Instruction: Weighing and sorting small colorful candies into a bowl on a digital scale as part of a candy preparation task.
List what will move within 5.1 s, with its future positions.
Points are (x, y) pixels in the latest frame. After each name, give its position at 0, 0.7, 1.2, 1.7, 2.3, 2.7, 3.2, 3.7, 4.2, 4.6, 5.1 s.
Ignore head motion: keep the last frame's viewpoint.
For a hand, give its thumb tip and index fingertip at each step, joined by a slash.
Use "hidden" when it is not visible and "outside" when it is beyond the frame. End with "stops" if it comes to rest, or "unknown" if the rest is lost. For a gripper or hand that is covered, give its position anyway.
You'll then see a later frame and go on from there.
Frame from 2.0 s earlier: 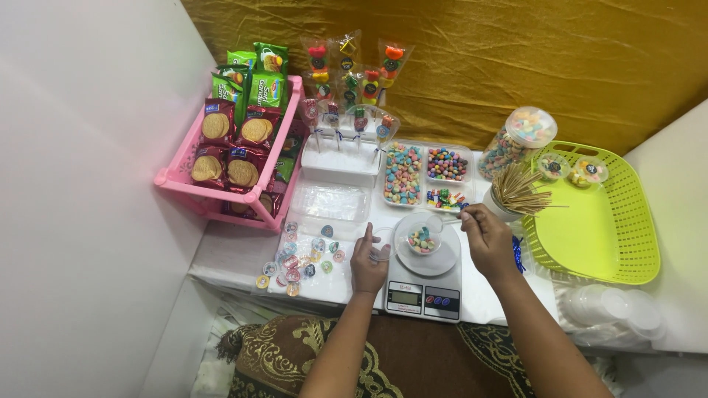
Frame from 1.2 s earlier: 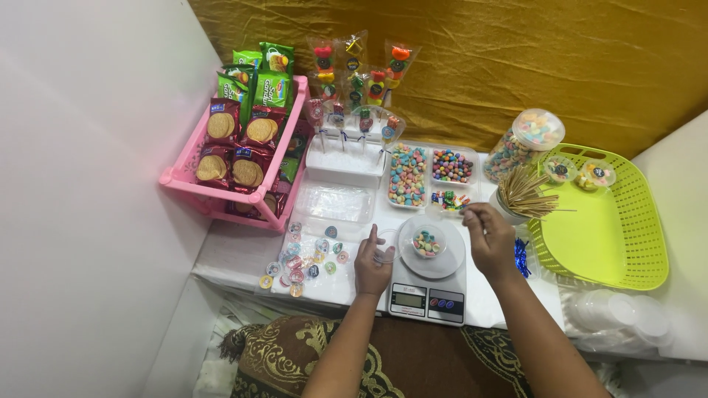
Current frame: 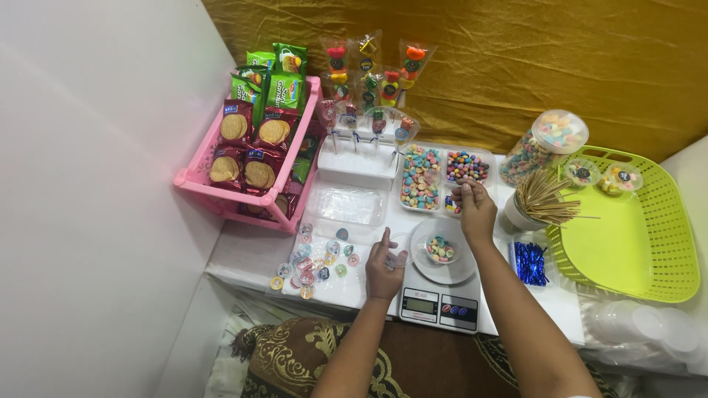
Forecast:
clear plastic spoon: (445, 187) (445, 193) (448, 193) (437, 191) (449, 197) (451, 201) (455, 203) (459, 207) (472, 215) (490, 239) (486, 242)
right hand: (468, 186)/(458, 183) (473, 193)/(463, 189) (476, 195)/(466, 191) (451, 193)/(444, 189) (478, 199)/(468, 195) (485, 203)/(474, 199) (490, 207)/(480, 203) (494, 213)/(483, 208) (508, 223)/(496, 217) (524, 240)/(513, 238) (515, 242)/(499, 244)

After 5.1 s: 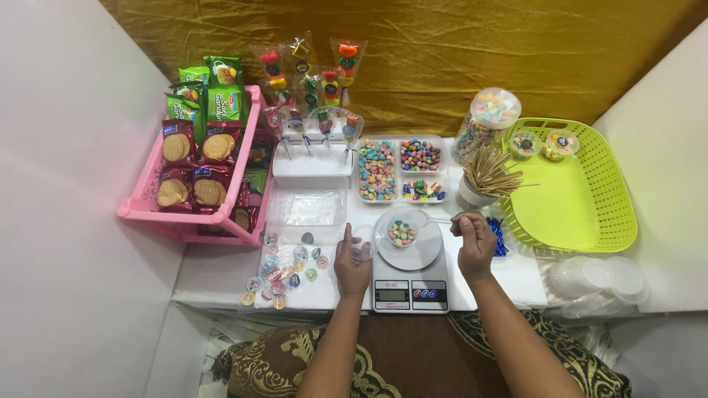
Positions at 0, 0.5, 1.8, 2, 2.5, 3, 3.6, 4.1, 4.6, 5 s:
clear plastic spoon: (440, 221) (400, 171) (412, 184) (431, 195) (437, 223) (417, 185) (404, 178) (426, 187) (458, 221) (447, 231)
right hand: (465, 216)/(452, 221) (413, 171)/(408, 169) (446, 181)/(436, 178) (463, 189)/(452, 189) (456, 218)/(446, 223) (436, 187)/(428, 185) (431, 181)/(422, 177) (457, 186)/(446, 183) (486, 217)/(475, 219) (468, 230)/(456, 233)

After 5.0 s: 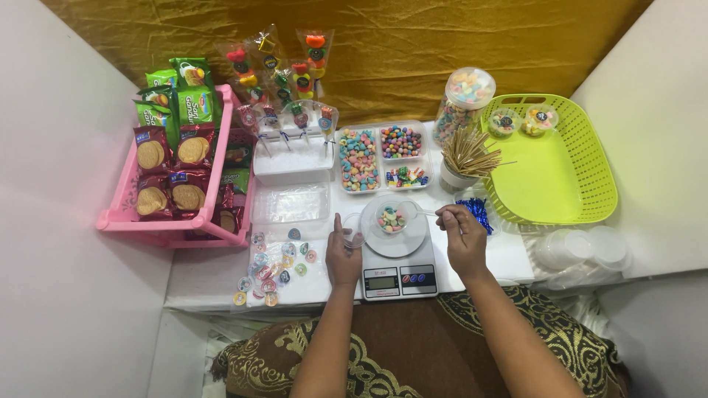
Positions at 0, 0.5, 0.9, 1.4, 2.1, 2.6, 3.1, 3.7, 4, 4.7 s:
clear plastic spoon: (426, 213) (398, 177) (373, 161) (390, 168) (438, 203) (429, 214) (423, 215) (382, 164) (379, 160) (391, 161)
right hand: (447, 210)/(435, 215) (412, 180)/(407, 178) (383, 162)/(381, 161) (417, 166)/(409, 164) (465, 196)/(456, 199) (446, 212)/(437, 217) (442, 211)/(433, 215) (393, 166)/(389, 165) (392, 161)/(385, 160) (407, 159)/(401, 160)

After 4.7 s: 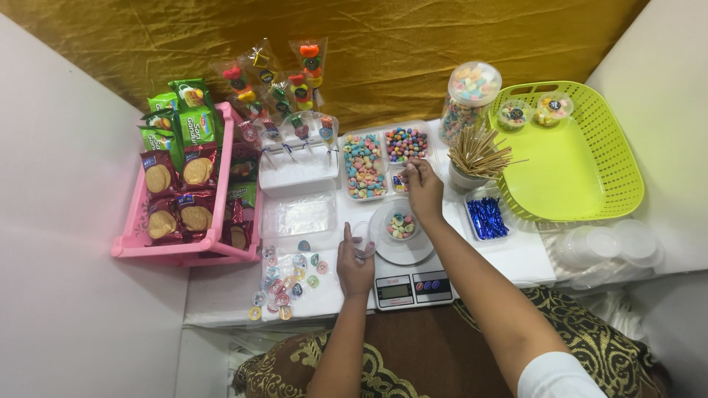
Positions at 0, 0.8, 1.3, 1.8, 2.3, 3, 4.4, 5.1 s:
clear plastic spoon: (395, 167) (388, 165) (393, 168) (425, 186) (427, 221) (395, 179) (395, 170) (400, 172)
right hand: (411, 164)/(405, 165) (405, 166)/(397, 164) (420, 168)/(411, 165) (454, 182)/(444, 182) (446, 216)/(437, 219) (411, 177)/(405, 178) (420, 166)/(412, 165) (427, 169)/(418, 168)

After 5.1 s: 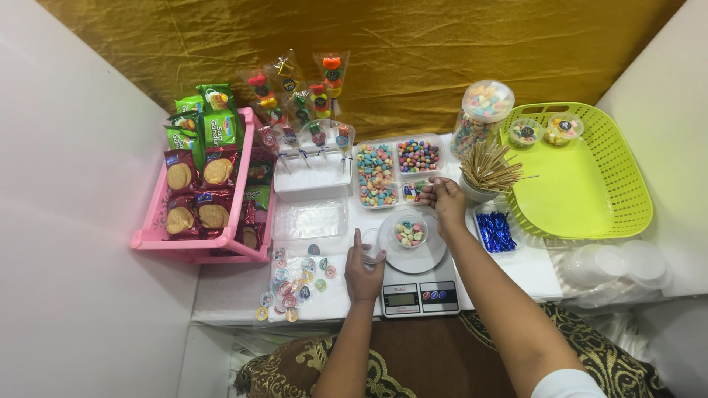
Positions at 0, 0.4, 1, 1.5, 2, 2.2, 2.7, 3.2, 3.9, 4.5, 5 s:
clear plastic spoon: (414, 182) (424, 187) (447, 218) (438, 194) (403, 177) (410, 175) (406, 182) (433, 194) (443, 223) (428, 192) (393, 177)
right hand: (440, 181)/(431, 179) (450, 183)/(440, 183) (467, 211)/(458, 216) (462, 193)/(451, 196) (415, 176)/(409, 176) (426, 174)/(417, 174) (431, 181)/(422, 180) (462, 189)/(452, 189) (460, 221)/(453, 224) (446, 190)/(438, 189) (407, 177)/(400, 175)

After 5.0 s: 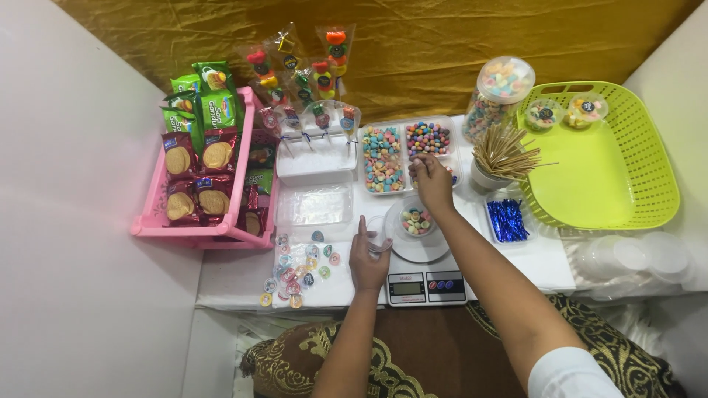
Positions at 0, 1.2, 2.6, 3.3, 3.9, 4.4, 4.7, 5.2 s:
clear plastic spoon: (403, 163) (404, 157) (403, 157) (402, 156) (406, 158) (415, 161) (447, 187) (442, 213)
right hand: (418, 163)/(410, 161) (421, 152)/(414, 152) (424, 151)/(418, 150) (423, 151)/(418, 151) (428, 155)/(419, 153) (451, 161)/(441, 159) (479, 179)/(467, 181) (462, 210)/(456, 211)

